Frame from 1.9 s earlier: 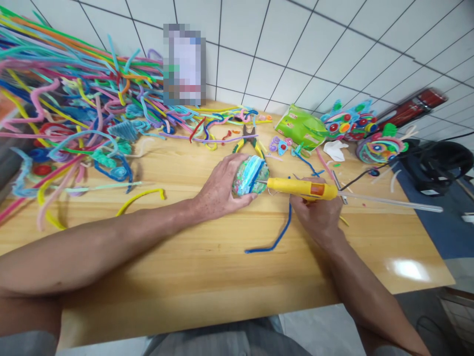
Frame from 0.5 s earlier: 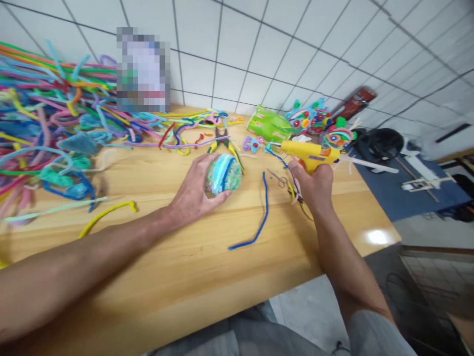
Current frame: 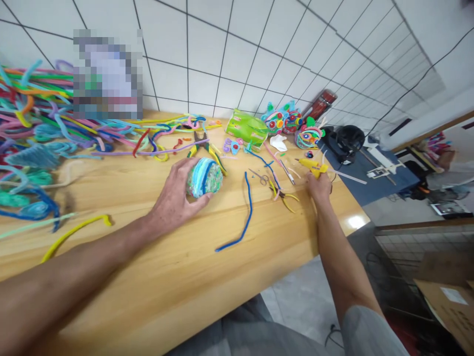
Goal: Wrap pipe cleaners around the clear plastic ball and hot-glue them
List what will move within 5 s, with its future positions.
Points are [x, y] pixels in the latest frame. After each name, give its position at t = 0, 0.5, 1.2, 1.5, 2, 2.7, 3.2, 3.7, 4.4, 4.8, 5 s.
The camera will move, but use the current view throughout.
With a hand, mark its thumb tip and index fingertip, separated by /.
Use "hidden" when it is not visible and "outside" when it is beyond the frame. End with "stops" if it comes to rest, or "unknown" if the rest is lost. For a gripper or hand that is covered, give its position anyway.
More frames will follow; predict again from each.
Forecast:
dark blue pipe cleaner: [246, 225] [246, 225] [248, 222] [247, 229] [249, 211] [262, 169] [248, 153] [247, 150] [240, 153] [227, 142] [227, 149]
left hand: [211, 193]/[202, 159] [208, 188]/[192, 154] [219, 205]/[203, 160] [215, 200]/[208, 164] [216, 197]/[206, 162] [205, 196]/[205, 159] [212, 194]/[203, 158] [213, 195]/[201, 159] stops
right hand: [308, 173]/[311, 173] [313, 177]/[322, 178] [242, 224]/[239, 219] [241, 235]/[237, 224] [242, 234]/[241, 238] [259, 183]/[254, 182] [220, 177]/[222, 169] [223, 169]/[223, 165] [219, 172]/[219, 172] [211, 168]/[207, 168] [207, 174]/[203, 175]

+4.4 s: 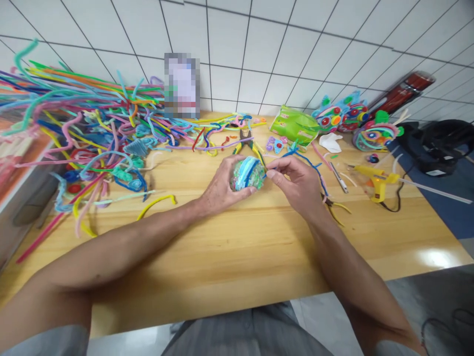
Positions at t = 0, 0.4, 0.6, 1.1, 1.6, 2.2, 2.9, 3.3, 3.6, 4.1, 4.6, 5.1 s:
dark blue pipe cleaner: [292, 153] [279, 141] [277, 148] [277, 150] [276, 158] [266, 166] [261, 162] [261, 164] stops
left hand: [255, 191]/[246, 158] [254, 190]/[243, 157] [255, 191]/[245, 158] [255, 191]/[247, 158] [256, 193]/[248, 159] [249, 184]/[246, 162] [248, 184]/[245, 163] [249, 184]/[246, 163] [246, 182]/[246, 163] [247, 183]/[245, 164] stops
right hand: [266, 170]/[265, 170] [258, 166]/[255, 165] [253, 171]/[250, 171] [255, 171]/[251, 170] [258, 173]/[255, 172] [254, 176]/[251, 172] [253, 173]/[255, 166] [252, 174]/[256, 170] stops

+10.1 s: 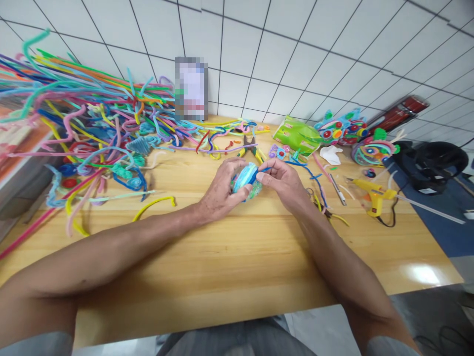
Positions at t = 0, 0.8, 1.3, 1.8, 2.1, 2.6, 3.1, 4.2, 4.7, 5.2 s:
right hand: [253, 176]/[259, 172] [254, 178]/[260, 173] [252, 180]/[259, 174] [251, 183]/[258, 176] [252, 180]/[259, 172] [253, 178]/[260, 172] [254, 178]/[260, 172] [253, 175]/[259, 165] [271, 173]/[273, 161] unknown

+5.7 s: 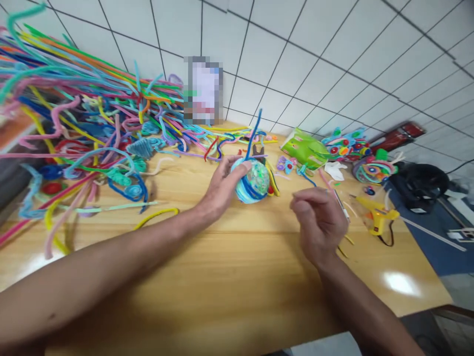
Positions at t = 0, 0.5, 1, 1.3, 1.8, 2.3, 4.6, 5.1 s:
clear ball wrapped in pipe cleaners: [251, 181] [256, 192] [259, 192] [261, 192] [261, 202] [262, 201] [257, 195] [255, 193]
yellow hot glue gun: [378, 212] [378, 212] [378, 212] [378, 212] [378, 212] [378, 212] [379, 200] [338, 184]
dark blue pipe cleaner: [251, 142] [267, 159] [273, 160] [274, 161] [271, 178] [275, 181] [261, 178] [260, 172]
left hand: [248, 162]/[243, 160] [260, 178]/[254, 170] [268, 181]/[257, 171] [270, 180]/[258, 171] [274, 178]/[262, 185] [275, 180]/[264, 185] [259, 210]/[268, 183] [258, 208]/[268, 182]
right hand: [294, 199]/[290, 197] [262, 217]/[262, 211] [264, 217]/[262, 216] [269, 216]/[269, 213] [255, 219]/[274, 191] [253, 216]/[268, 186] [363, 204]/[380, 220] [306, 191]/[319, 199]

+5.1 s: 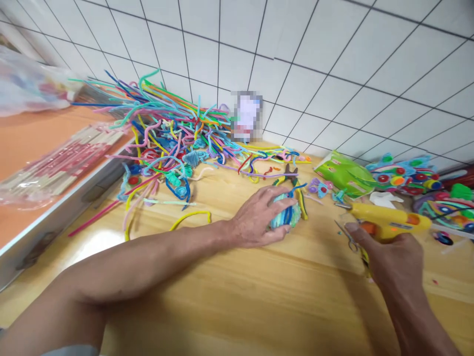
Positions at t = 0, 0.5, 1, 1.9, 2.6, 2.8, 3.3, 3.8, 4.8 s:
yellow hot glue gun: [390, 221] hidden hidden [338, 226] [334, 227] [335, 227] [336, 227] [337, 227] [340, 226]
dark blue pipe cleaner: [293, 192] [292, 186] [294, 185] [306, 192] [307, 192] [306, 191] [310, 189] [308, 189] [306, 184]
left hand: [286, 228]/[300, 202] [287, 230]/[299, 198] [286, 226]/[300, 198] [288, 227]/[305, 204] [288, 229]/[309, 208] [289, 231]/[310, 209] [288, 230]/[308, 207] [288, 230]/[308, 207] [287, 230]/[304, 205]

